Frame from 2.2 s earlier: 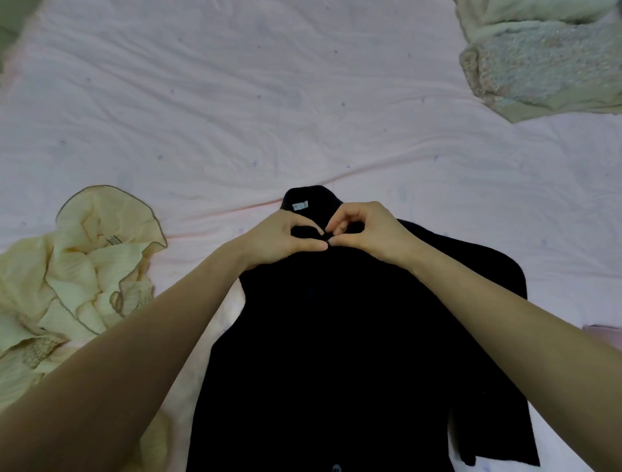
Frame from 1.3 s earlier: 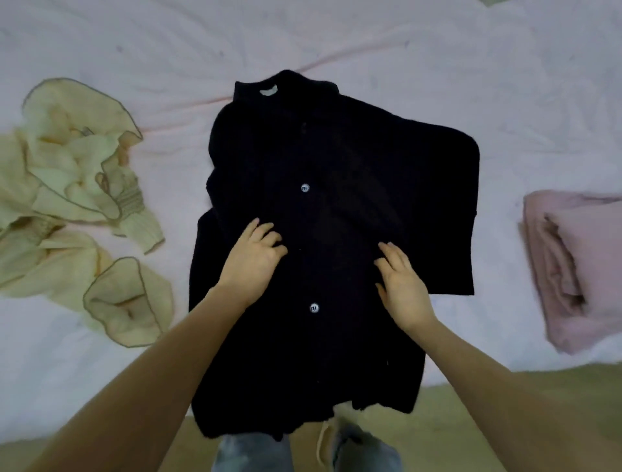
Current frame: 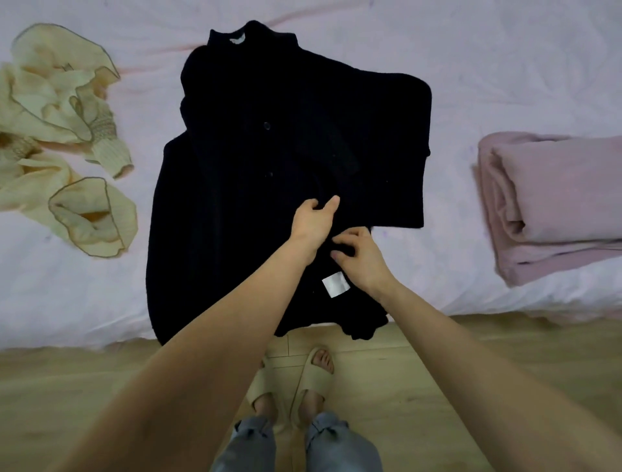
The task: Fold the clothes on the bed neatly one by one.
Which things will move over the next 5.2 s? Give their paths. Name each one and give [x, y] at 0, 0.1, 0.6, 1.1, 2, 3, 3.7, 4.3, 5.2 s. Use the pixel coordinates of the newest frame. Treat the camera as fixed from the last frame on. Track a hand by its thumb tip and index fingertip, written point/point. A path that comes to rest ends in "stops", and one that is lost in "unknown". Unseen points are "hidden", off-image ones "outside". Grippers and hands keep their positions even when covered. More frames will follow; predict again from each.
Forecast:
black button-up shirt: [275, 185] [275, 186] [275, 187] [282, 185] [279, 188] [263, 193] [253, 194] [259, 192] [258, 197]
left hand: [336, 197]/[319, 200] [336, 205]/[323, 199] [319, 218]/[319, 204] [360, 183]/[345, 178] [333, 210]/[337, 212] [270, 303]/[234, 268] [221, 289]/[228, 289] [276, 321]/[268, 314] [267, 276]/[273, 272]
right hand: [333, 249]/[328, 240] [338, 233]/[337, 246] [375, 220]/[359, 214] [373, 207]/[384, 191] [381, 220]/[386, 216] [333, 274]/[334, 286] [307, 289]/[312, 305] [313, 296]/[315, 304] [305, 280]/[303, 277]

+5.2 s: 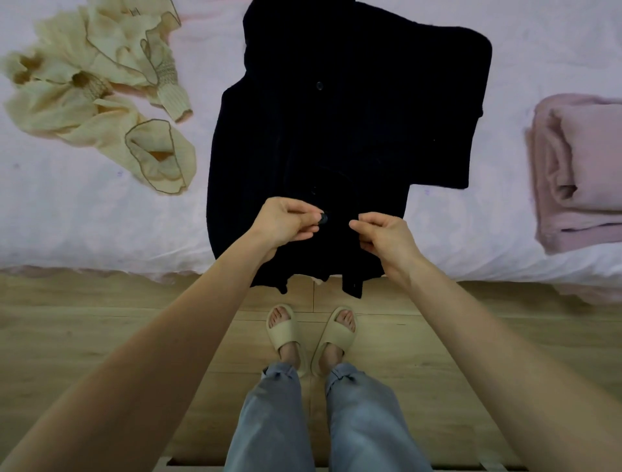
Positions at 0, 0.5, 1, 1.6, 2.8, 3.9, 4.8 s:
black button-up shirt: [315, 141] [314, 138] [312, 138] [311, 136] [307, 134] [314, 134] [298, 102]
left hand: [317, 216]/[323, 214] [325, 201]/[329, 201] [323, 214]/[324, 214] [315, 210]/[320, 214] [300, 193]/[297, 202] [282, 268]/[297, 231] [259, 169]/[284, 163]
right hand: [351, 223]/[348, 223] [336, 200]/[341, 201] [328, 217]/[327, 211] [324, 225]/[321, 216] [320, 219]/[314, 203] [334, 291]/[327, 243] [318, 153]/[324, 174]

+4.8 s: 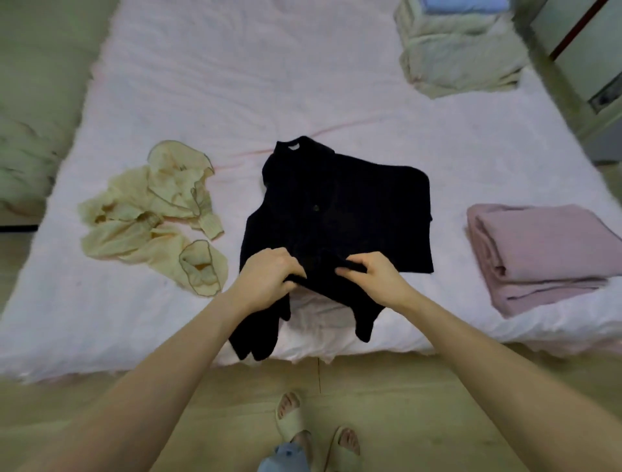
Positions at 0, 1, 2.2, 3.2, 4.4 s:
black button-up shirt: [319, 238] [352, 132] [343, 145] [303, 161] [335, 55]
left hand: [295, 280]/[310, 274] [318, 89]/[313, 90] [310, 139]/[294, 136] [295, 188]/[287, 171] outside
right hand: [335, 268]/[339, 280] [421, 169]/[418, 165] [404, 158]/[413, 170] [325, 156]/[323, 145] outside

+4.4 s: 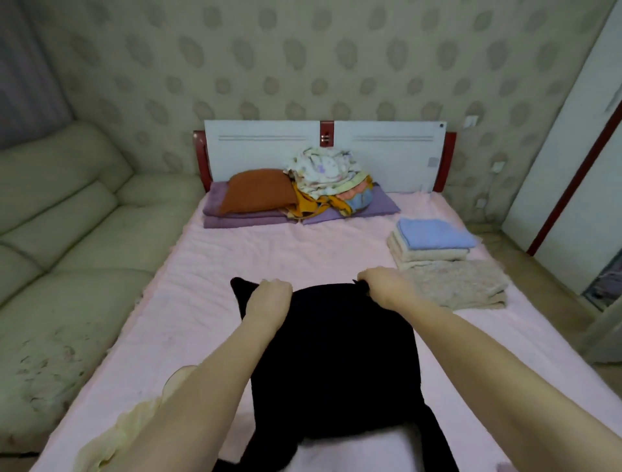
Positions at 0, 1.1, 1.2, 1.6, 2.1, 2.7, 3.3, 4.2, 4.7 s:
black button-up shirt: [333, 360] [323, 285] [326, 281] [313, 224] [310, 332] [310, 464] [316, 465] [314, 467] outside
left hand: [273, 290]/[280, 293] [272, 232]/[277, 235] [277, 224]/[281, 227] [277, 152]/[282, 154] [261, 311]/[267, 312] outside outside outside outside
right hand: [368, 286]/[363, 286] [345, 234]/[344, 231] [344, 222]/[345, 221] [360, 146]/[360, 152] [352, 327]/[348, 323] outside outside outside outside

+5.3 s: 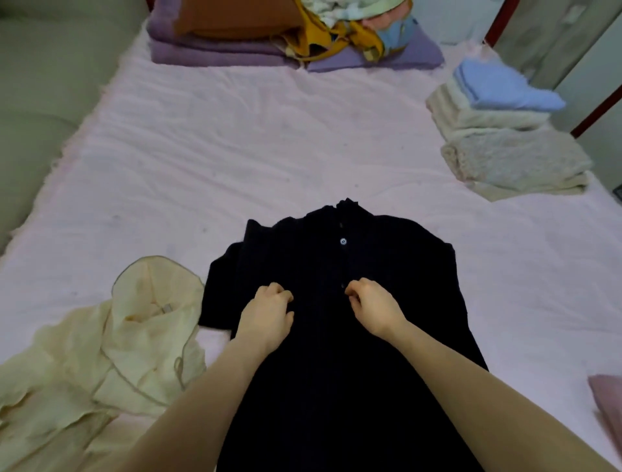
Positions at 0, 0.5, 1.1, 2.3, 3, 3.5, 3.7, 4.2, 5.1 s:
black button-up shirt: [345, 336] [349, 308] [352, 297] [356, 317] [359, 330] [359, 331] [357, 329] [348, 315] [344, 317]
left hand: [294, 305]/[292, 290] [329, 221]/[325, 207] [336, 214]/[328, 220] [311, 207]/[314, 209] [313, 207]/[316, 214] [315, 201]/[316, 210] [313, 198]/[312, 209] [324, 220]/[328, 198] [331, 220]/[325, 220]
right hand: [352, 293]/[345, 292] [371, 221]/[364, 208] [359, 206]/[365, 219] [388, 218]/[391, 222] [403, 224]/[396, 217] [389, 202]/[396, 206] [380, 213]/[386, 214] [362, 206]/[353, 201] [343, 224]/[342, 220]

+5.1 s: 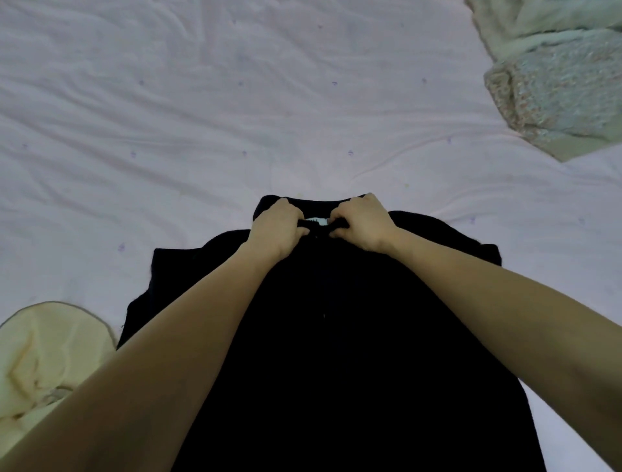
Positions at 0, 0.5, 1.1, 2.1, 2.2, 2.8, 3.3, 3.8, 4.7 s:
black button-up shirt: [328, 380] [331, 381] [344, 406] [359, 397] [359, 399] [365, 423] [353, 408] [361, 409] [342, 383]
left hand: [308, 225]/[300, 223] [316, 233]/[309, 229] [406, 239]/[414, 212] [416, 290]/[413, 266] [413, 289]/[409, 267] [483, 263]/[470, 243] [481, 271]/[478, 239] [440, 250]/[451, 228] [278, 196]/[273, 187]
right hand: [327, 228]/[327, 220] [333, 230]/[331, 224] [501, 252]/[483, 224] [443, 247]/[418, 235] [441, 245]/[415, 230] [564, 269]/[602, 254] [561, 292]/[568, 276] [509, 268]/[508, 244] [380, 204]/[388, 188]

